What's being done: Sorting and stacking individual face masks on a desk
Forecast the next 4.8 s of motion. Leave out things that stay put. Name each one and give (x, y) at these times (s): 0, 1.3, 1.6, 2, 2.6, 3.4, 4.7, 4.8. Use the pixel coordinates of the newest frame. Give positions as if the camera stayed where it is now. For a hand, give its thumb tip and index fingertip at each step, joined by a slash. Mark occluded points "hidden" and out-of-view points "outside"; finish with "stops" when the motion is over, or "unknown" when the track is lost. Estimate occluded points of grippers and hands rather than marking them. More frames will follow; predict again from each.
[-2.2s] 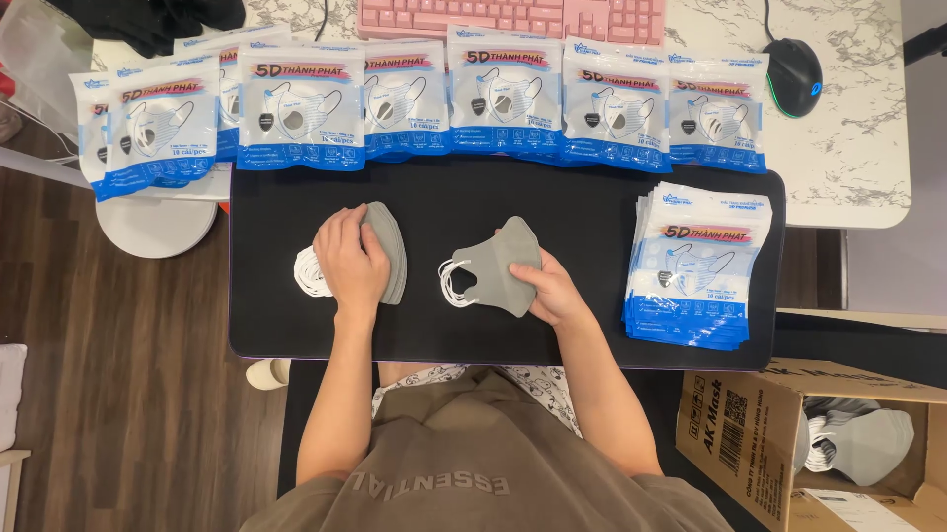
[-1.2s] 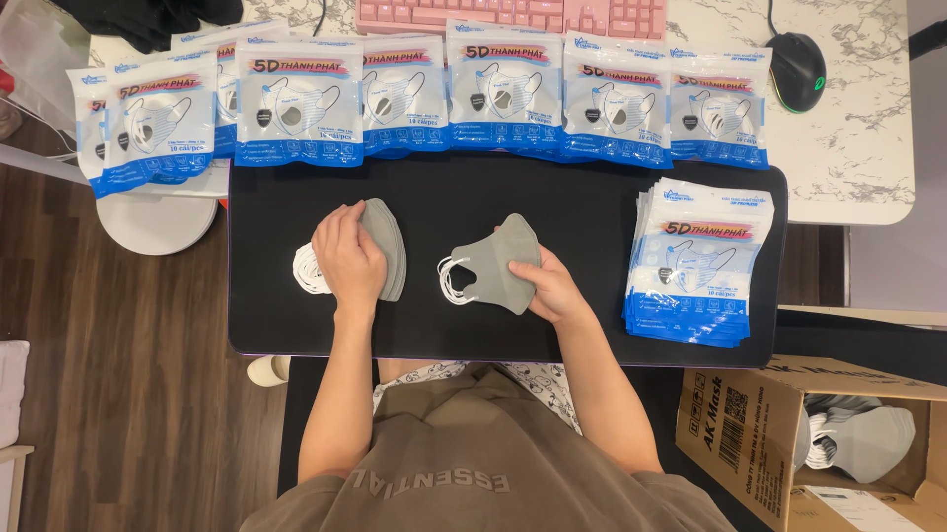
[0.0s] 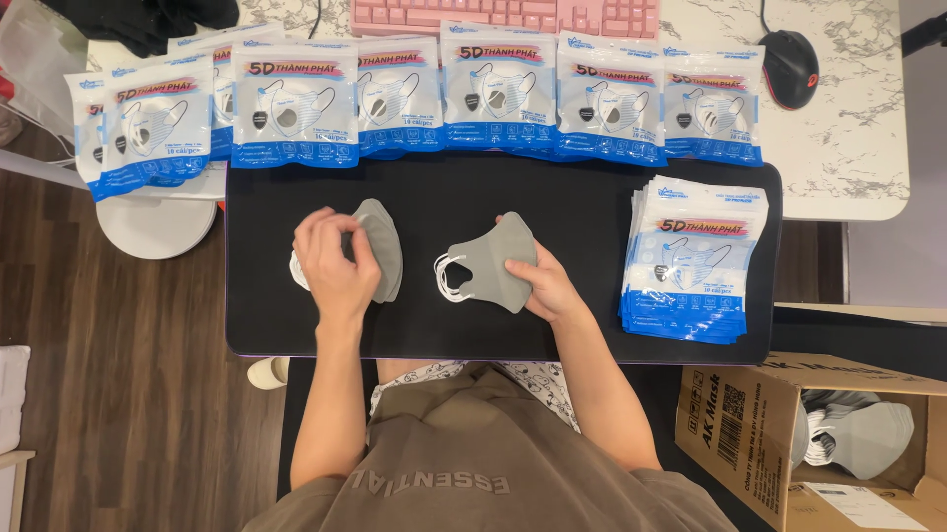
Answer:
single grey face mask: (370, 248) (497, 262) hidden hidden hidden hidden hidden hidden
single grey face mask: hidden (364, 247) (364, 247) (364, 247) (364, 247) (368, 247) (506, 261) (505, 261)
left hand: (358, 227)/(359, 233) (446, 220)/(438, 210) (363, 223)/(361, 210) (355, 227)/(360, 210) (356, 228)/(354, 212) (352, 228)/(353, 231) (498, 235)/(495, 226) (499, 235)/(495, 226)

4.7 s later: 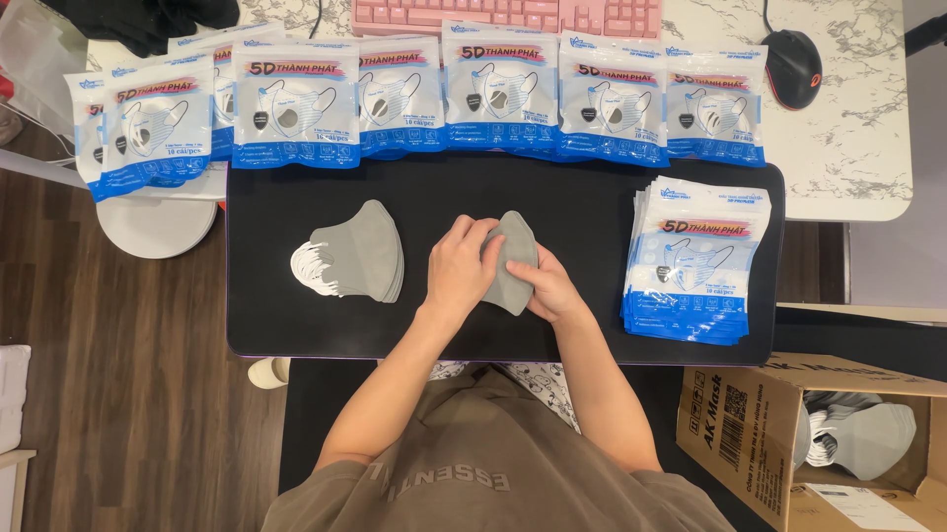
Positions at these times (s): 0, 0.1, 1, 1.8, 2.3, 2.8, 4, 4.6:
single grey face mask: (361, 251) (361, 251) (361, 251) (361, 251) (367, 249) (378, 256) (508, 262) hidden
left hand: (498, 236)/(494, 227) (498, 236)/(495, 227) (360, 224)/(360, 209) (353, 227)/(352, 214) (355, 227)/(354, 226) (362, 241)/(367, 240) (498, 235)/(491, 231) (365, 221)/(360, 214)

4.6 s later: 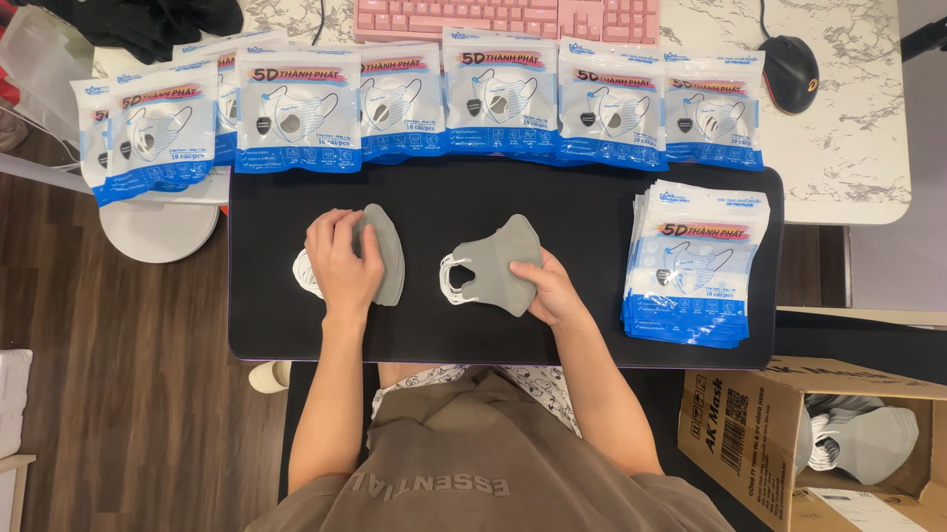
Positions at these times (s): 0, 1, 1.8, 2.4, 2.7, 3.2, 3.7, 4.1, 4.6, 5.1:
single grey face mask: (370, 254) (371, 253) (418, 275) (505, 271) (508, 268) (508, 266) hidden hidden hidden hidden
left hand: (366, 225)/(361, 218) (358, 232)/(355, 219) (407, 247)/(408, 235) (495, 242)/(494, 235) (498, 239)/(496, 232) (501, 238)/(496, 231) (406, 225)/(399, 214) (354, 231)/(352, 215) (356, 231)/(353, 219) (357, 230)/(355, 226)
right hand: (510, 264)/(505, 242) (509, 267)/(504, 243) (507, 265)/(501, 246) (511, 266)/(506, 254) (538, 241)/(511, 233) (507, 267)/(504, 246) stops

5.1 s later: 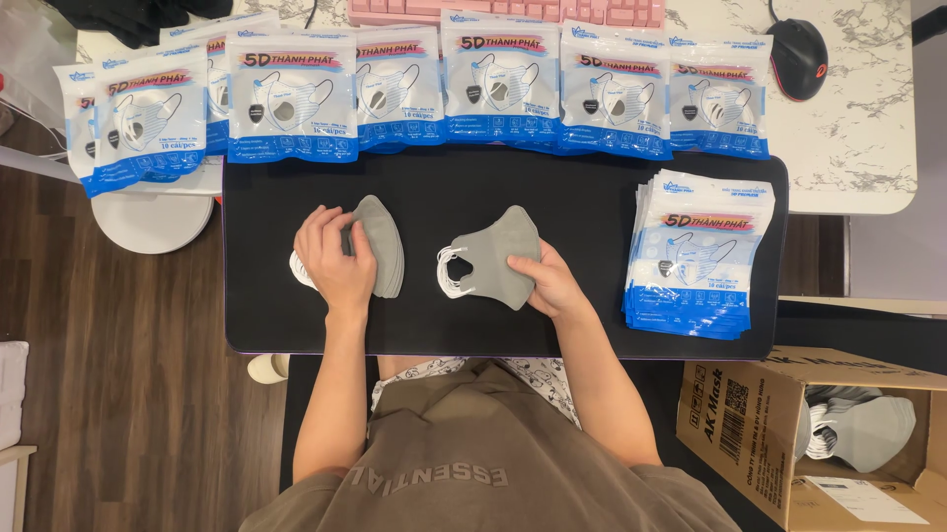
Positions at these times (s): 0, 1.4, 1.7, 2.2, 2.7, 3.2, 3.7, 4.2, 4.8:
single grey face mask: (370, 245) (513, 261) (511, 261) (506, 261) hidden hidden hidden hidden hidden
left hand: (354, 221)/(352, 218) (499, 232)/(495, 226) (500, 230)/(496, 226) (497, 240)/(491, 228) (380, 225)/(379, 217) (354, 221)/(348, 208) (355, 221)/(350, 212) (354, 220)/(351, 217) (344, 221)/(347, 223)
right hand: (507, 258)/(503, 240) (545, 228)/(510, 227) (509, 262)/(503, 237) stops

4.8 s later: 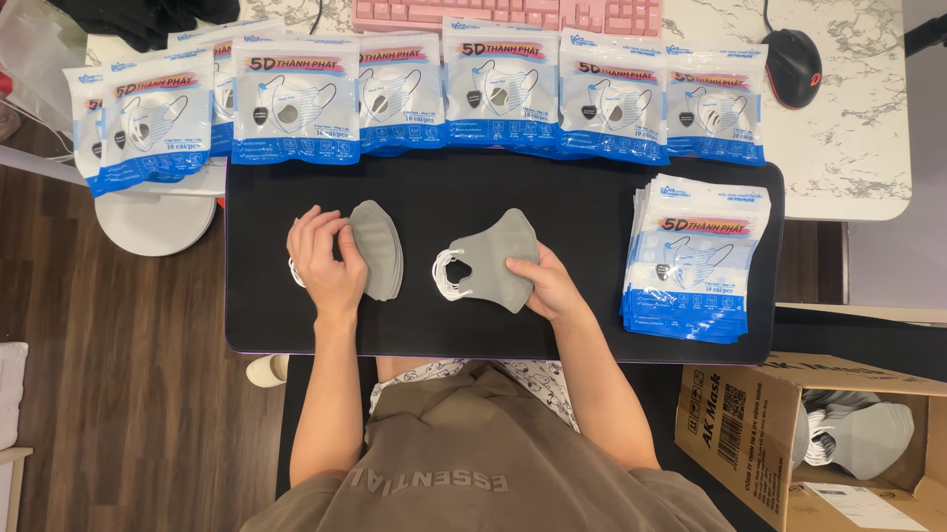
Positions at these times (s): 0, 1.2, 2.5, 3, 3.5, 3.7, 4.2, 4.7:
bunch of grey face masks: (494, 262) (506, 264) (495, 260) (496, 256) (543, 292) (545, 300) (530, 293) (530, 296)
blue and white mask pouch: (697, 259) (697, 259) (697, 257) (663, 243) (478, 267) (487, 254) (467, 251) (461, 248)
single grey face mask: (370, 248) (506, 261) hidden hidden hidden hidden hidden hidden
left hand: (344, 223)/(347, 225) (489, 236)/(487, 232) (665, 268)/(636, 233) (633, 248)/(632, 234) (502, 248)/(500, 238) (547, 305)/(523, 262) (494, 291)/(507, 250) (492, 285)/(500, 286)
right hand: (506, 259)/(502, 240) (538, 234)/(509, 224) (507, 263)/(505, 240) (506, 261)/(509, 244) (520, 288)/(527, 270) (518, 286)/(531, 266) (518, 292)/(529, 272) (522, 296)/(527, 285)

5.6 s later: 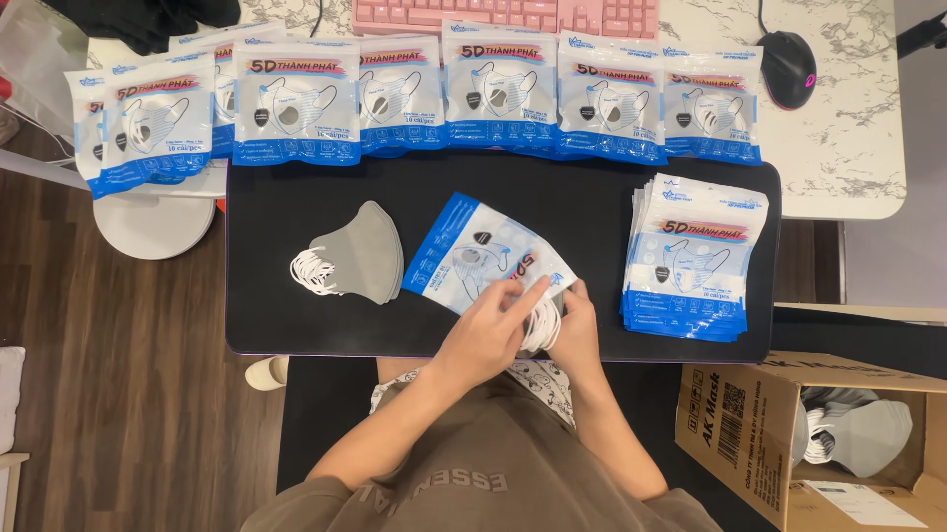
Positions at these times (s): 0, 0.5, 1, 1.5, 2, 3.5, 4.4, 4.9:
blue and white mask pouch: (488, 266) (514, 276) (509, 278) (514, 282) (510, 304) (509, 307) (505, 316) (505, 320)
left hand: (516, 314)/(548, 282) (535, 336)/(553, 308) (546, 333)/(555, 309) (508, 313)/(525, 290) (473, 307)/(481, 294) (461, 304)/(461, 304) (485, 316)/(485, 322) (493, 321)/(495, 325)
right hand: (518, 309)/(531, 297) (505, 300)/(514, 284) (514, 297)/(519, 282) (525, 304)/(534, 289) (562, 307)/(564, 302) (549, 307)/(549, 309) (534, 312)/(534, 317) (527, 317)/(526, 323)

